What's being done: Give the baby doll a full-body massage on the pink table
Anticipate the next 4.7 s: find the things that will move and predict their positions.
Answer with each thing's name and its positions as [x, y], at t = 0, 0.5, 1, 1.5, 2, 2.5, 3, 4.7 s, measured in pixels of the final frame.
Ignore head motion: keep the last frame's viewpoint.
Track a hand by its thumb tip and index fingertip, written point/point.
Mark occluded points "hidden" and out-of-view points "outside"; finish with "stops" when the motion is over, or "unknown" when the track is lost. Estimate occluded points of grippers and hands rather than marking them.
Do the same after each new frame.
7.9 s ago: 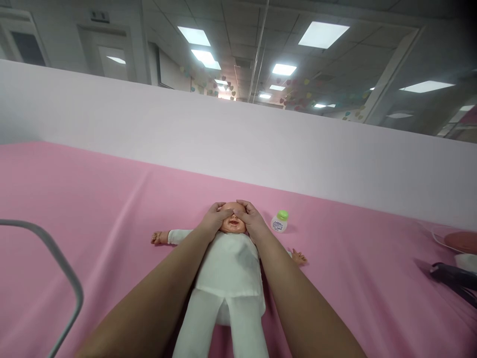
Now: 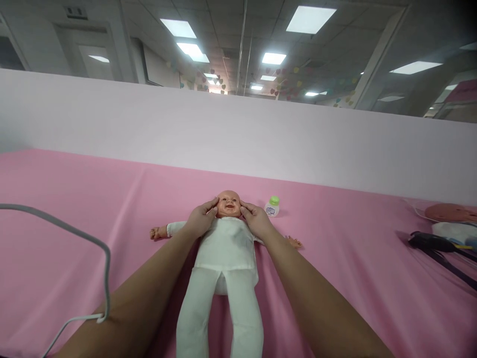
left hand: [219, 208]/[219, 199] [226, 215]/[217, 198] [219, 210]/[217, 198] [226, 214]/[216, 198] [221, 211]/[216, 200] [223, 210]/[217, 201] [225, 214]/[218, 201] unknown
right hand: [239, 208]/[238, 201] [229, 216]/[237, 202] [237, 211]/[237, 201] [232, 216]/[239, 198] [235, 211]/[237, 199] [237, 209]/[238, 200] [232, 215]/[238, 200] [276, 207]/[272, 192]

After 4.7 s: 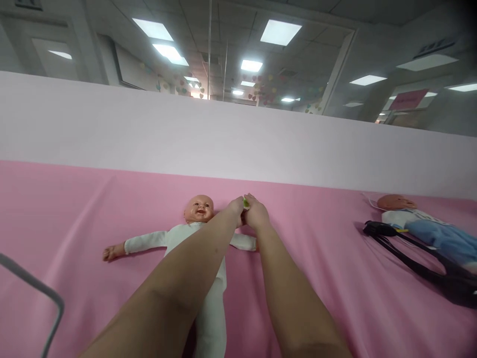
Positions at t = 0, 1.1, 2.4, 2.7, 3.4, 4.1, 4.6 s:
right hand: [248, 211]/[244, 196] [152, 260]/[157, 216] [77, 312]/[124, 245] [113, 278]/[146, 230] [99, 275]/[147, 222] [134, 273]/[167, 227] [125, 286]/[159, 232]

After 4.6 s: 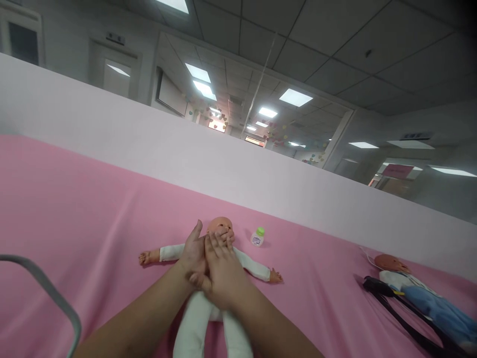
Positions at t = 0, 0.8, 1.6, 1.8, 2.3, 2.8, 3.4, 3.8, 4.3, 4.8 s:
baby doll in white outfit: [216, 278] [216, 278] [216, 278] [216, 278] [226, 277] [232, 277] [234, 276] [231, 277] [234, 276] [236, 275]
left hand: [204, 220]/[229, 226] [200, 219]/[217, 224] [185, 236]/[182, 236] [168, 247]/[167, 241] [154, 263]/[155, 257] [165, 242]/[161, 238] [169, 242]/[162, 240] [164, 240]/[161, 237] [169, 243]/[163, 240] [170, 243]/[163, 240]
right hand: [188, 277]/[206, 239] [204, 263]/[215, 240] [274, 274]/[270, 278] [274, 283]/[272, 283] [275, 289]/[274, 269] [274, 271]/[277, 272] [274, 262]/[274, 265] [274, 260]/[274, 261] stops

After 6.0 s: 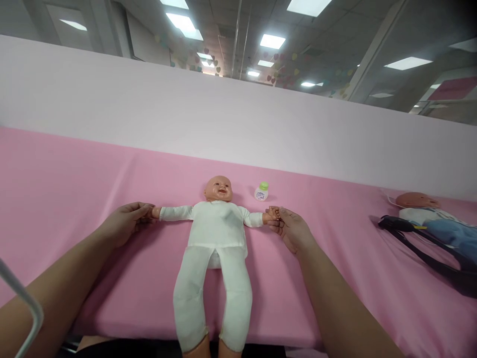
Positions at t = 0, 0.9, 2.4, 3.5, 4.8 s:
right hand: [278, 206]/[270, 209] [274, 208]/[272, 217] [270, 214]/[273, 212] [269, 215]/[272, 215] [273, 215]/[277, 215]

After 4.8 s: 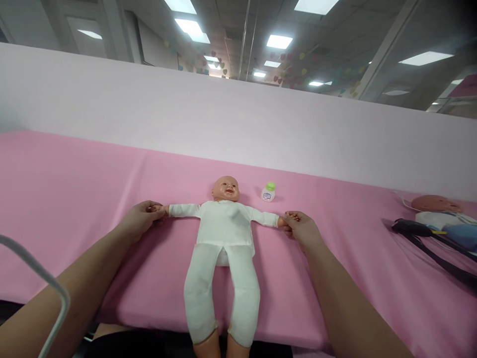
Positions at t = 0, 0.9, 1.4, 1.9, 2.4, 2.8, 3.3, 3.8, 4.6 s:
left hand: [172, 210]/[164, 211] [193, 191]/[190, 189] [215, 225]/[225, 221] [213, 218]/[220, 208] [179, 200]/[178, 199] [184, 193]/[183, 193] [215, 218]/[222, 207] [213, 220]/[223, 208] [177, 200]/[176, 200]
right hand: [280, 216]/[285, 216] [266, 201]/[273, 192] [238, 235]/[226, 230] [242, 229]/[233, 215] [273, 207]/[274, 205] [268, 205]/[274, 198] [244, 237]/[229, 228] [244, 235]/[230, 225] [275, 212]/[275, 210]

